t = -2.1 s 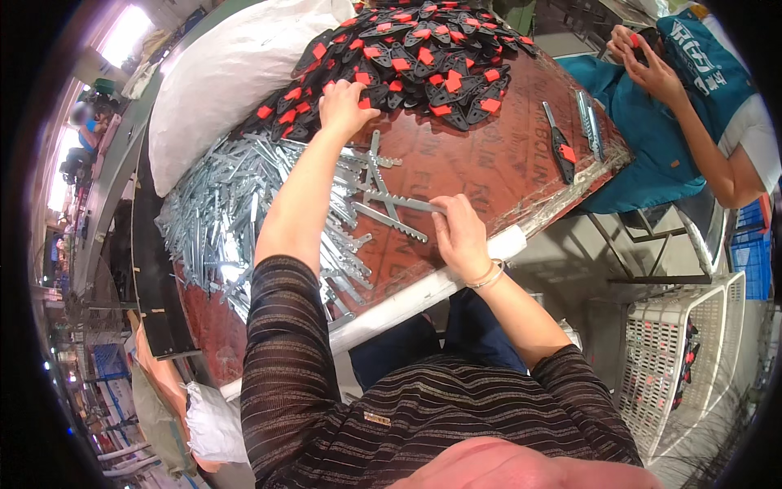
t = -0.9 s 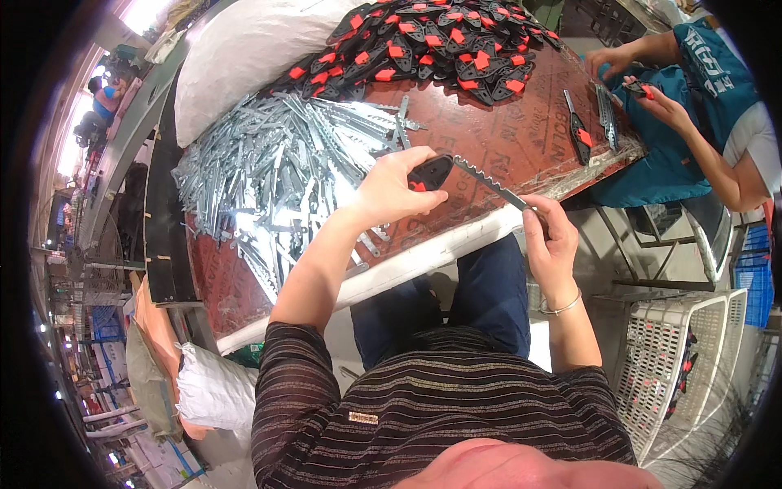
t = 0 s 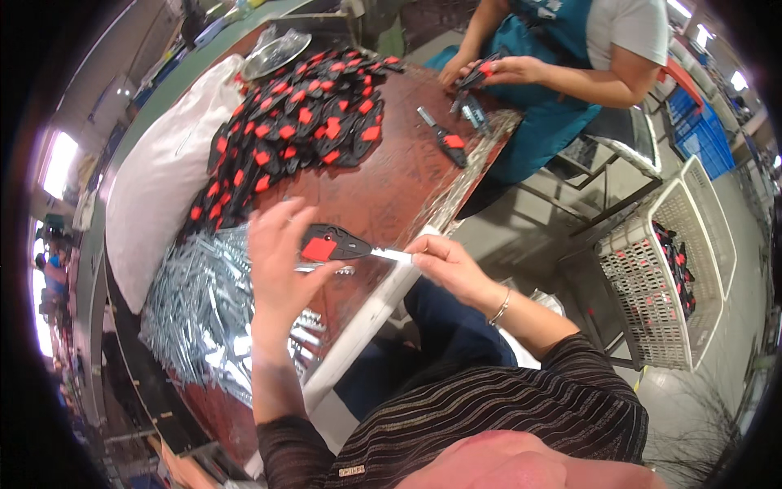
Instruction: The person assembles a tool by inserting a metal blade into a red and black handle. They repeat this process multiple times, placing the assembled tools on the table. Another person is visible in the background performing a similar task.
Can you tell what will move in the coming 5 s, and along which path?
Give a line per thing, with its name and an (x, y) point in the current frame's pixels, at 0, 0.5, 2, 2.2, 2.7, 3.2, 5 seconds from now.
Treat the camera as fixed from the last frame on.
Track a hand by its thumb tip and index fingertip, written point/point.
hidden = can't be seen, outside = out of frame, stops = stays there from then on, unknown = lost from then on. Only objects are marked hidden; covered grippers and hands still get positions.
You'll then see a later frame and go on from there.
black and red plastic handle: (332, 243) (318, 245) (321, 248) (323, 243) (378, 191) (383, 182) (383, 182)
notched metal blade: (389, 254) (380, 274) (358, 273) (356, 269) (382, 238) (403, 214) (403, 214)
notched metal blade: (330, 269) (330, 269) (330, 269) (330, 269) (330, 269) (329, 258) (401, 257)
left hand: (331, 263)/(309, 216) (298, 258)/(313, 215) (293, 256)/(308, 227) (287, 252)/(308, 221) (271, 250)/(270, 239) (285, 233)/(278, 223) (324, 241)/(328, 225)
right hand: (415, 259)/(407, 260) (399, 280)/(390, 283) (368, 270)/(365, 281) (367, 265)/(365, 272) (393, 214)/(395, 200) (354, 260)/(355, 249) (401, 255)/(404, 249)

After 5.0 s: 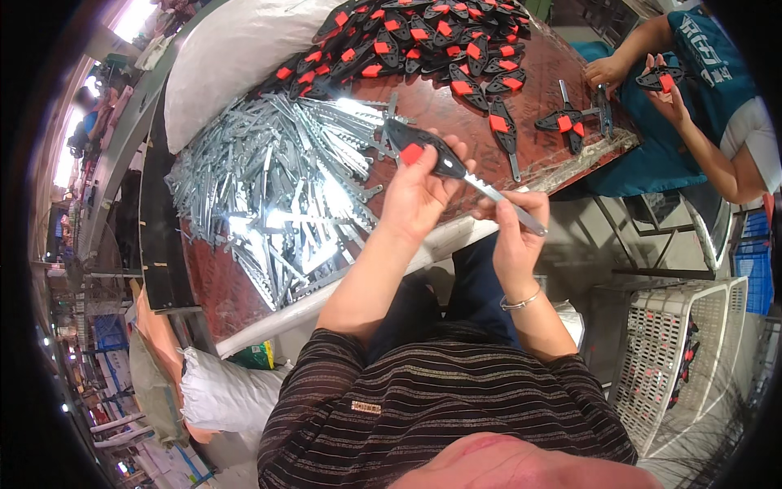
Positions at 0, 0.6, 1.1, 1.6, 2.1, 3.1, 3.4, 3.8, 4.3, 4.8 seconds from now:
black and red plastic handle: (424, 148) (424, 163) (463, 137) (471, 123) stops
notched metal blade: (503, 203) (471, 215) (496, 178) (499, 163) stops
black and red plastic handle: hidden hidden hidden hidden (465, 87) (404, 126) (412, 167) (407, 161) (400, 136) (411, 144)
notched metal blade: hidden hidden hidden (395, 145) (447, 176) (495, 169) (489, 159) (482, 165) (454, 194) (461, 196)
left hand: (429, 149)/(439, 137) (399, 167)/(420, 135) (373, 138)/(392, 116) (357, 147)/(346, 134) (467, 89)/(444, 71) (402, 121)/(408, 112) (413, 163)/(421, 152) (403, 155)/(417, 146) (380, 125)/(393, 119) (398, 136)/(411, 126)
right hand: (504, 201)/(508, 198) (478, 227)/(470, 210) (482, 177)/(491, 157) (404, 162)/(416, 152) (457, 202)/(465, 184) (522, 193)/(516, 182) (520, 190)/(523, 176) (511, 196)/(515, 183) (485, 217)/(487, 207) (478, 212)/(482, 200)

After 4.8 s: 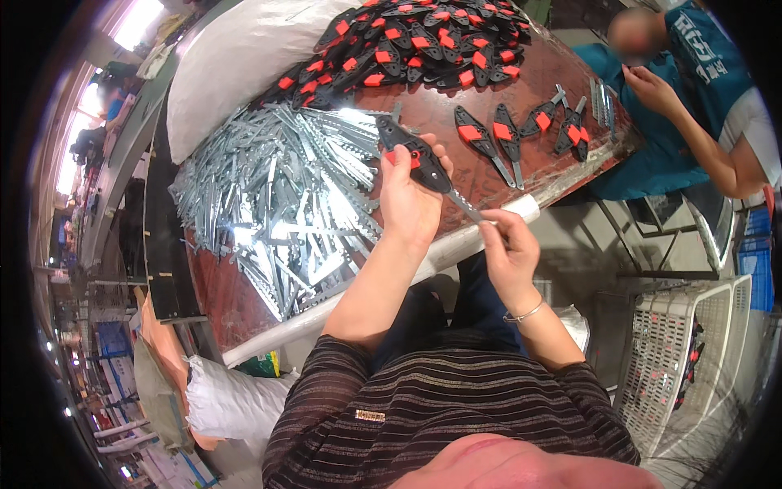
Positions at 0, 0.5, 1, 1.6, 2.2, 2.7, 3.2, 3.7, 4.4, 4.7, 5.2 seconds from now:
black and red plastic handle: (414, 154) (430, 159) (442, 162) (432, 166) (436, 166) (439, 166) (436, 165) (440, 163) (487, 232) hidden hidden
bunch of assembled black and red tools: (562, 125) (562, 125) (562, 125) (565, 115) (540, 89) (489, 114) (455, 122) (470, 130) (540, 270) (592, 308) (703, 340)
left hand: (400, 146)/(413, 136) (403, 158)/(434, 134) (425, 141)/(453, 131) (431, 149)/(438, 143) (435, 147)/(439, 142) (438, 150)/(442, 144) (436, 149)/(438, 143) (433, 138)/(451, 137) (499, 239)/(503, 219) (557, 272)/(555, 248) (509, 245)/(513, 227)
right hand: (482, 221)/(486, 209) (487, 216)/(484, 208) (476, 200)/(488, 183) (573, 132)/(587, 109) (536, 109)/(555, 83) (506, 141)/(511, 104) (480, 151)/(483, 108) (466, 159)/(478, 128) (526, 272)/(510, 231) (572, 291)/(554, 279) (705, 317)/(698, 318)

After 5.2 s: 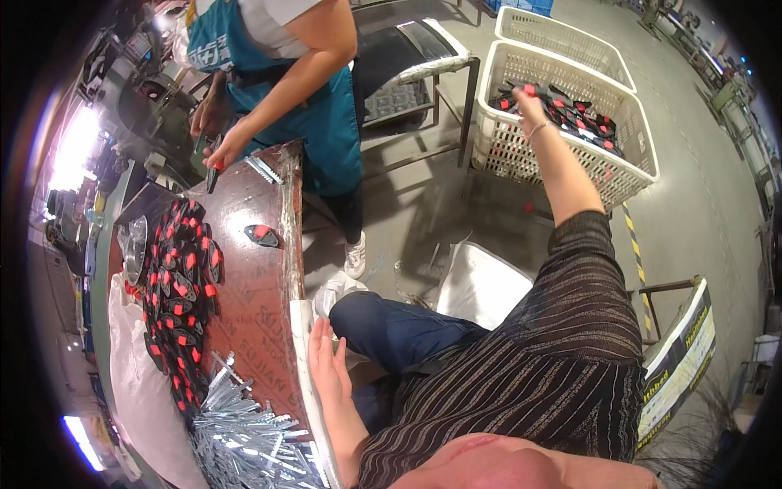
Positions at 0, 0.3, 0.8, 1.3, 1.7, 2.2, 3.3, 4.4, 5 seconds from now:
black and red plastic handle: hidden hidden hidden hidden (187, 362) (215, 377) (238, 399) (253, 382) (238, 321)
notched metal blade: hidden hidden hidden (241, 380) (242, 332) (239, 339) (284, 381) (281, 375) hidden
left hand: (320, 341)/(315, 324) (312, 369)/(307, 354) (301, 444)/(293, 437) (230, 412)/(217, 406) (191, 359)/(183, 367) (213, 382)/(211, 368) (227, 423)/(218, 397) (241, 404)/(233, 378) (217, 396)/(210, 393)
right hand: (503, 88)/(506, 94) (357, 258)/(351, 250) (280, 423)/(269, 411) (251, 367)/(249, 364) (266, 333)/(262, 333) (265, 336)/(265, 338) (302, 367)/(303, 368) (280, 371)/(283, 376) (264, 330)/(253, 323)

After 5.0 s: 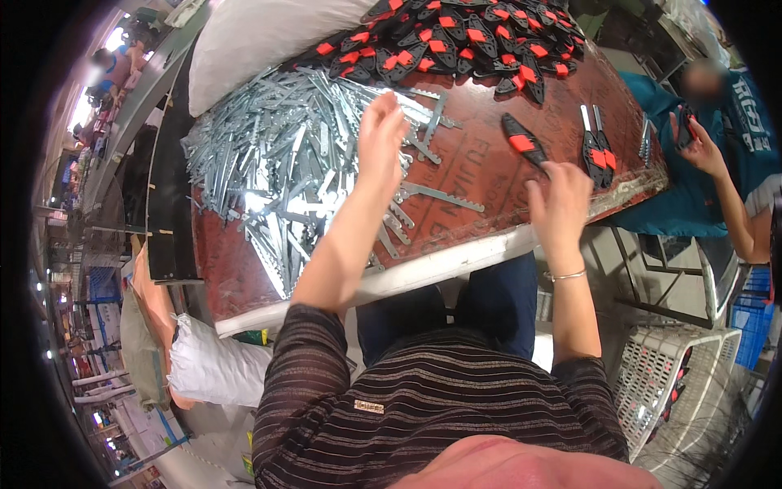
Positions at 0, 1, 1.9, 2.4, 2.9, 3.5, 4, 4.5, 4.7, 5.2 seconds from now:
black and red plastic handle: hidden (439, 84) (411, 133) (414, 139) (440, 152) (489, 155) (542, 148) stops
notched metal blade: (445, 197) (496, 197) (450, 203) (463, 199) (468, 207) (528, 201) (566, 198) stops
notched metal blade: hidden hidden hidden hidden hidden hidden hidden hidden (447, 137) (494, 132)
left hand: (400, 108)/(392, 93) (430, 105)/(422, 90) (392, 134)/(424, 119) (375, 140)/(414, 122) (412, 156)/(444, 136) (448, 137)/(464, 120) (420, 138)/(422, 120) (429, 144)/(428, 127) (426, 141)/(423, 123) (473, 159)/(474, 160)
right hand: (529, 185)/(537, 171) (491, 192)/(495, 188) (481, 224)/(479, 219) (483, 219)/(479, 217) (473, 213)/(481, 181) (509, 197)/(515, 170) (456, 149)/(455, 113) (424, 146)/(421, 136) (446, 144)/(442, 135) (508, 145)/(510, 129)

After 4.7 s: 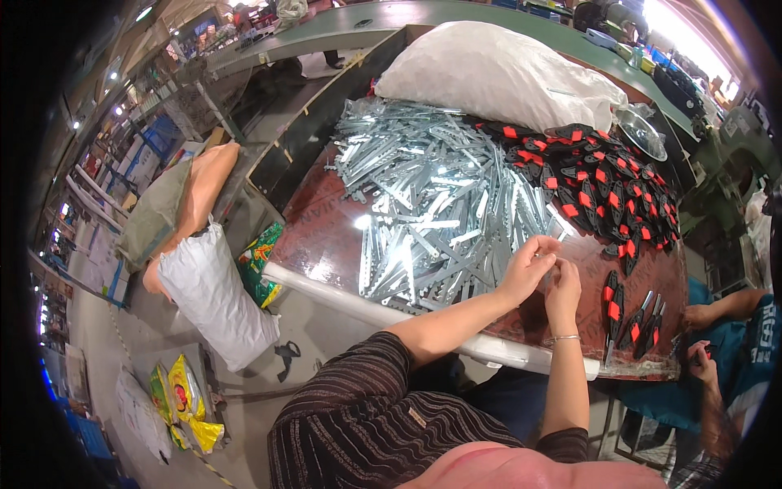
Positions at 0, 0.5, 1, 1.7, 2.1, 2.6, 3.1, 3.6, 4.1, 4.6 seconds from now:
notched metal blade: (558, 264) (598, 280) (590, 323) (577, 327) (578, 325) (580, 324) (580, 320) (581, 317) (583, 313) (584, 308)
black and red plastic handle: hidden hidden hidden hidden (564, 210) (555, 202) (554, 220) (558, 281) (543, 304) (513, 302)
left hand: (552, 259)/(556, 245) (575, 290)/(573, 291) (591, 268)/(592, 243) (592, 245)/(595, 238) (585, 243)/(593, 219) (567, 228)/(570, 220) (538, 228)/(532, 225) (527, 292)/(528, 281) (527, 278)/(553, 287) (511, 270)/(540, 296)
right hand: (555, 269)/(555, 260) (602, 294)/(608, 284) (582, 335)/(576, 329) (567, 339)/(565, 334) (570, 338)/(567, 333) (573, 336)/(570, 331) (572, 333)/(570, 329) (565, 295)/(565, 288) (554, 322)/(558, 301) (566, 305)/(564, 291)

